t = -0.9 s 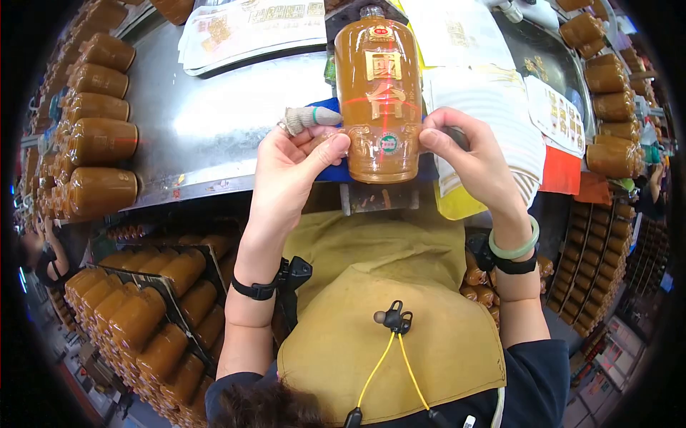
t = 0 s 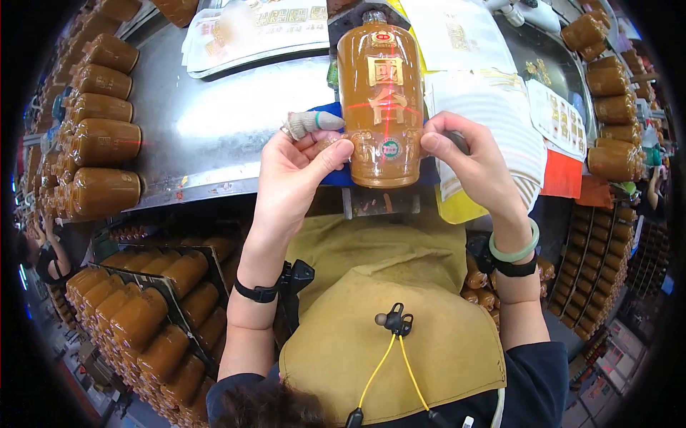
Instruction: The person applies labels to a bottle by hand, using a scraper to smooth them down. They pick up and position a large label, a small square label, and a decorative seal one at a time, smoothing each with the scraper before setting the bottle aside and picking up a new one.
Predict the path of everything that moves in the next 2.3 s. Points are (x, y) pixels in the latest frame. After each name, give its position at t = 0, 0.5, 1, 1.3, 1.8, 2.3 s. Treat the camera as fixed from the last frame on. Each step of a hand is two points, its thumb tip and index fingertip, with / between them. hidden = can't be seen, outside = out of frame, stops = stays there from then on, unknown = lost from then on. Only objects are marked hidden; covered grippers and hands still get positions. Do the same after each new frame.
clear strip label with gold print and green seal: (386, 148) (384, 149) (383, 150) (385, 150) (408, 140) (358, 148)
left hand: (345, 146)/(335, 122) (344, 146)/(334, 123) (349, 145)/(333, 115) (309, 132)/(291, 104) (384, 194)/(360, 130) (377, 175)/(353, 119)
right hand: (424, 141)/(421, 143) (423, 140)/(421, 144) (454, 141)/(449, 113) (452, 148)/(448, 118) (391, 189)/(437, 84) (420, 137)/(423, 99)

